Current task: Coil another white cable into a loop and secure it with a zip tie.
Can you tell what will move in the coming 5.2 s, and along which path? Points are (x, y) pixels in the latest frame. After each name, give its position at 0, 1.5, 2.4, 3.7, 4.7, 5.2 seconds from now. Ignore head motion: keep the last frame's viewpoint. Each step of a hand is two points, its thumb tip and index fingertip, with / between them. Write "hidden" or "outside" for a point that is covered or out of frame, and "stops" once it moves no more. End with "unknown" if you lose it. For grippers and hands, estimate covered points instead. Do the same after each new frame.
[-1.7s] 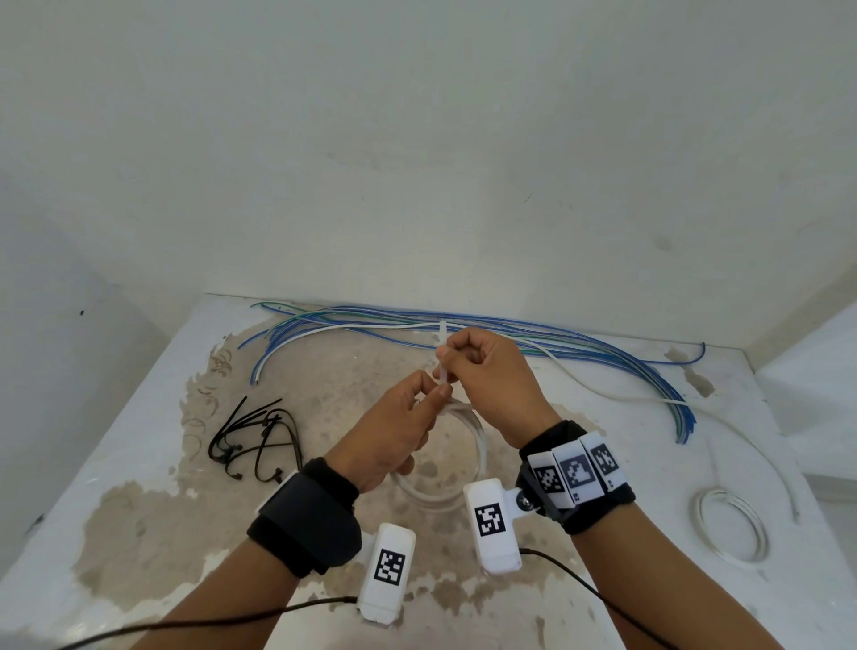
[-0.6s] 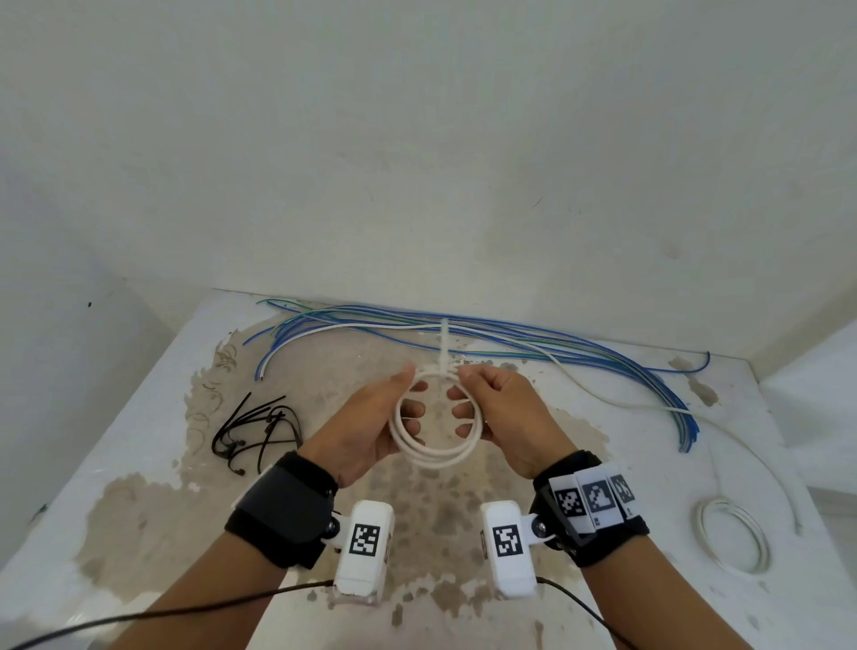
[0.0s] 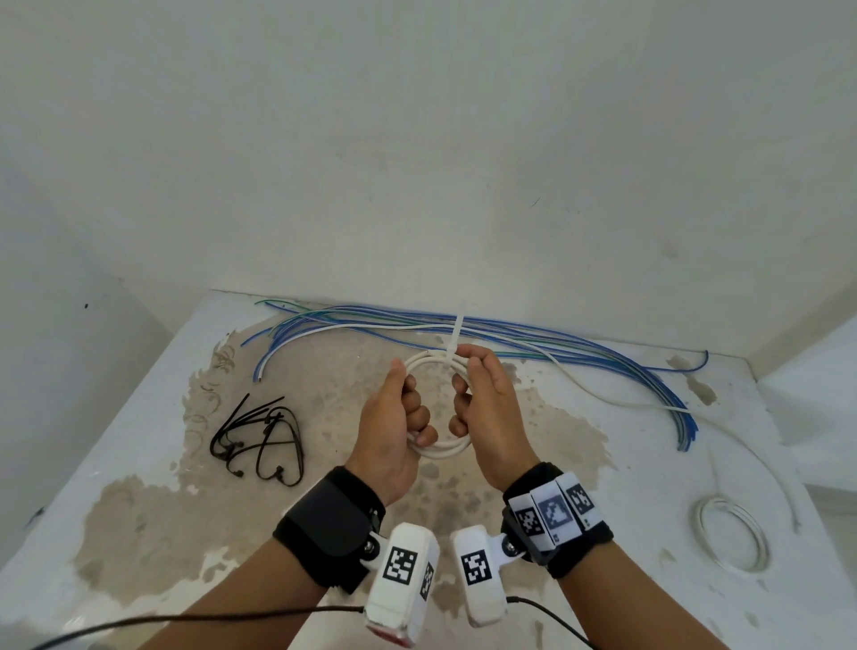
white cable coil with zip tie: (438, 405) (435, 437) (427, 451) (340, 462) (732, 554) (760, 575)
left hand: (398, 360)/(412, 387) (438, 363)/(433, 387) (436, 381)/(434, 398) (352, 391)/(348, 419) (499, 503)/(489, 507) (489, 515)/(483, 524)
right hand: (471, 357)/(449, 354) (467, 351)/(429, 379) (432, 335)/(425, 354) (401, 408)/(374, 424) (714, 566)/(711, 565) (722, 612)/(723, 595)

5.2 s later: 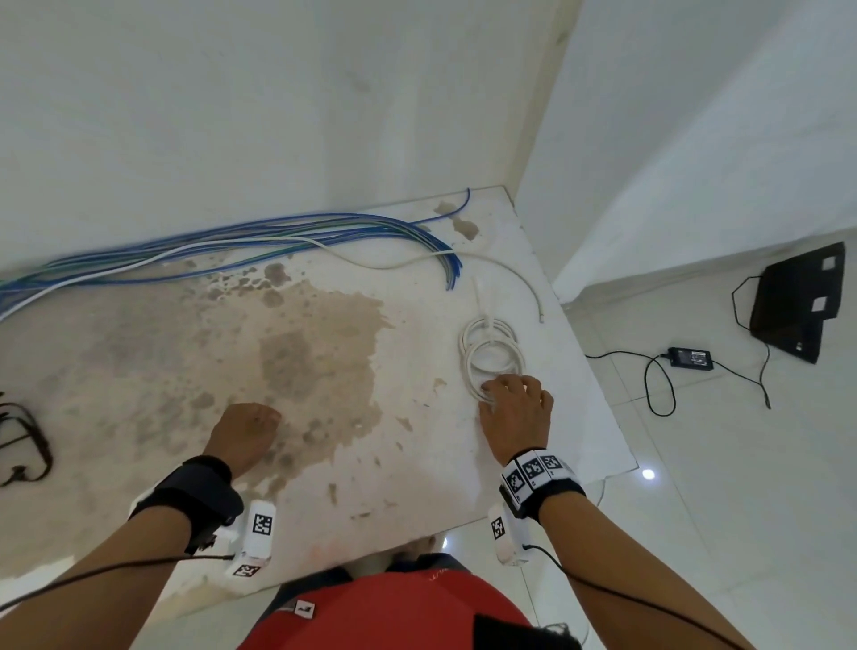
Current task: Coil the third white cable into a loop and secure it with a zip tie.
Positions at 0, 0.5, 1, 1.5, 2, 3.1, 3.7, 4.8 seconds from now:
long white cable: (301, 240) (301, 240) (301, 240) (301, 240) (301, 240) (324, 175) (159, 275) (104, 400)
left hand: (273, 416)/(274, 427) (274, 420)/(280, 430) (277, 419)/(281, 430) (276, 421)/(281, 429) (277, 393)/(289, 402) (274, 187)/(290, 186) (65, 330)/(74, 360) outside
right hand: (483, 408)/(485, 395) (492, 403)/(491, 396) (490, 409)/(494, 399) (491, 410)/(495, 399) (397, 348)/(398, 352) (317, 146)/(315, 146) (170, 224)/(178, 269) outside

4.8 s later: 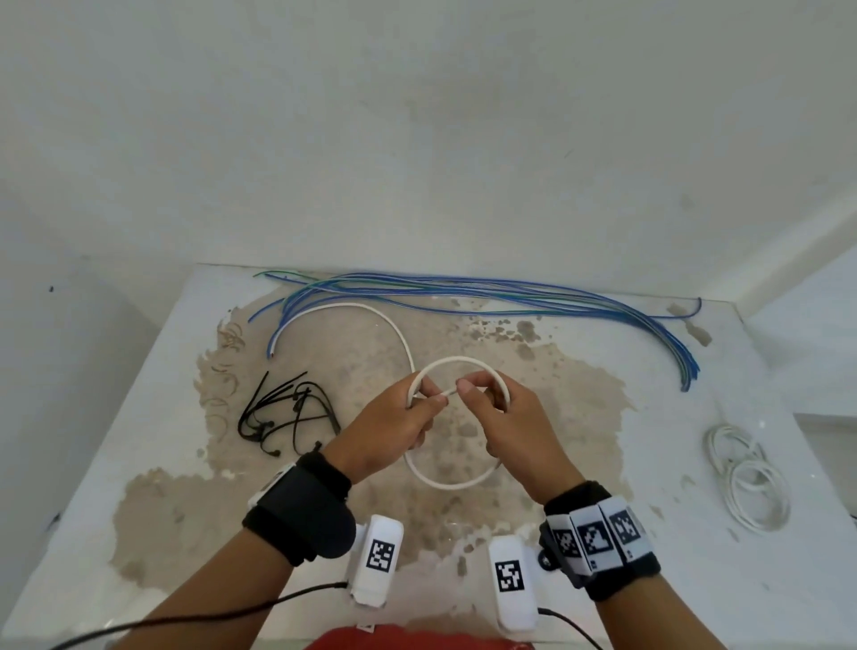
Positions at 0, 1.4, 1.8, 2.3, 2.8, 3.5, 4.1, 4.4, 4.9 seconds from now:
long white cable: (453, 413) (449, 302) (449, 329) (461, 377) (462, 348) (458, 382) (470, 395) (476, 390) (524, 376)
left hand: (444, 398)/(437, 408) (412, 273)/(432, 290) (410, 290)/(424, 305) (451, 346)/(445, 361) (412, 289)/(426, 309) (457, 357)/(444, 374) (475, 331)/(474, 366) (472, 315)/(493, 356) (502, 293)/(488, 309)
right hand: (461, 383)/(460, 391) (521, 355)/(471, 404) (529, 342)/(512, 351) (524, 348)/(506, 329) (546, 370)/(521, 355) (518, 346)/(493, 334) (496, 354)/(481, 372) (506, 354)/(499, 383) (553, 324)/(541, 354)

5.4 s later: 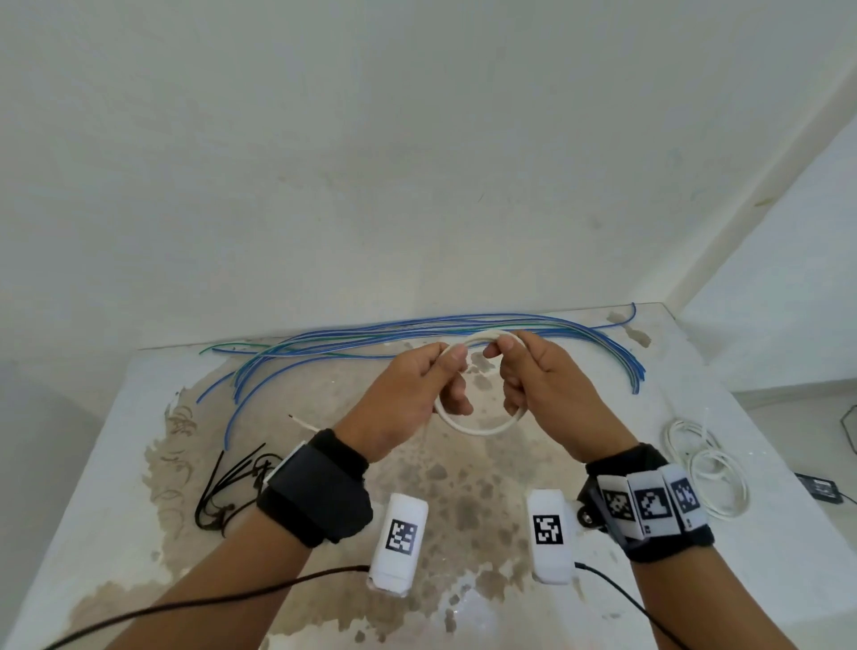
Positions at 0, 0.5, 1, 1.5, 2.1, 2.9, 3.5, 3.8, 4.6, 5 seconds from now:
long white cable: (479, 383) (454, 386) (439, 396) (438, 400) (432, 395) (434, 387) (420, 345) (409, 371) (407, 427) (407, 440)
left hand: (461, 347)/(464, 375) (432, 335)/(429, 365) (424, 340)/(416, 371) (411, 343)/(419, 376) (398, 346)/(417, 370) (394, 341)/(415, 364) (364, 318)/(388, 333) (357, 333)/(375, 350) (402, 355)/(395, 397) (424, 353)/(396, 405)
right hand: (504, 335)/(485, 360) (497, 354)/(463, 385) (463, 379)/(450, 376) (472, 359)/(454, 347) (465, 360)/(460, 343) (469, 359)/(460, 346) (476, 370)/(447, 384) (492, 361)/(478, 357) (438, 395)/(413, 355) (438, 403)/(414, 366)

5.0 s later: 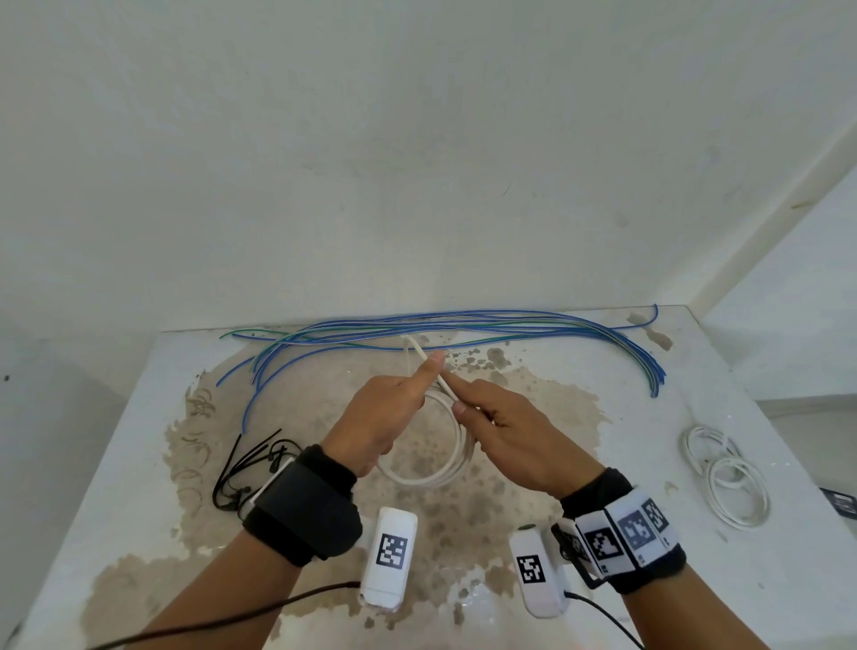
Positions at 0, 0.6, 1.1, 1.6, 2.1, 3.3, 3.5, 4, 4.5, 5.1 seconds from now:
long white cable: (426, 433) (432, 431) (449, 418) (462, 411) (462, 399) (445, 356) (435, 382) (441, 410) (439, 421) (444, 427)
left hand: (446, 347)/(417, 397) (418, 364)/(424, 402) (412, 355)/(406, 373) (437, 347)/(453, 375) (418, 362)/(444, 386) (401, 362)/(430, 383) (388, 344)/(415, 349) (404, 364)/(419, 382) (411, 370)/(428, 388) (402, 371)/(433, 395)
right hand: (458, 397)/(436, 359) (448, 405)/(436, 396) (467, 383)/(447, 383) (475, 373)/(453, 371) (490, 375)/(471, 378) (476, 361)/(465, 381) (471, 366)/(470, 390) (467, 380)/(470, 401) (466, 390)/(467, 413) (478, 391)/(467, 416)

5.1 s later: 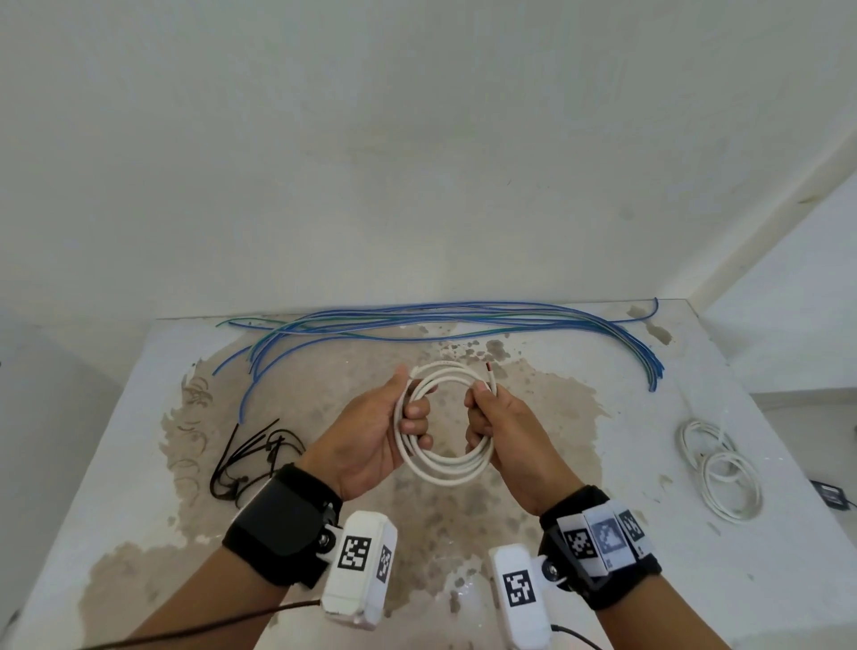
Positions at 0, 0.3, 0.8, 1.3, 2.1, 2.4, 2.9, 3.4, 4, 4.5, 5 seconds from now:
long white cable: (445, 422) (479, 432) (538, 435) (519, 417) (504, 446) (509, 451) (517, 458) (521, 360) (519, 393) (528, 402) (522, 415)
left hand: (403, 365)/(434, 391) (442, 390)/(478, 399) (509, 392)/(531, 401) (495, 373)/(495, 380) (489, 392)/(488, 408) (500, 375)/(499, 417) (510, 377)/(506, 412) (493, 403)/(528, 438) (465, 355)/(482, 373) (491, 369)/(509, 349) (489, 384)/(515, 387)
right hand: (479, 386)/(468, 411) (502, 384)/(496, 410) (550, 381)/(546, 407) (560, 362)/(530, 385) (509, 375)/(482, 404) (509, 389)/(516, 428) (513, 389)/(524, 427) (561, 323)/(559, 352) (544, 354)/(547, 383) (546, 358)/(541, 389) (541, 363)/(518, 381)

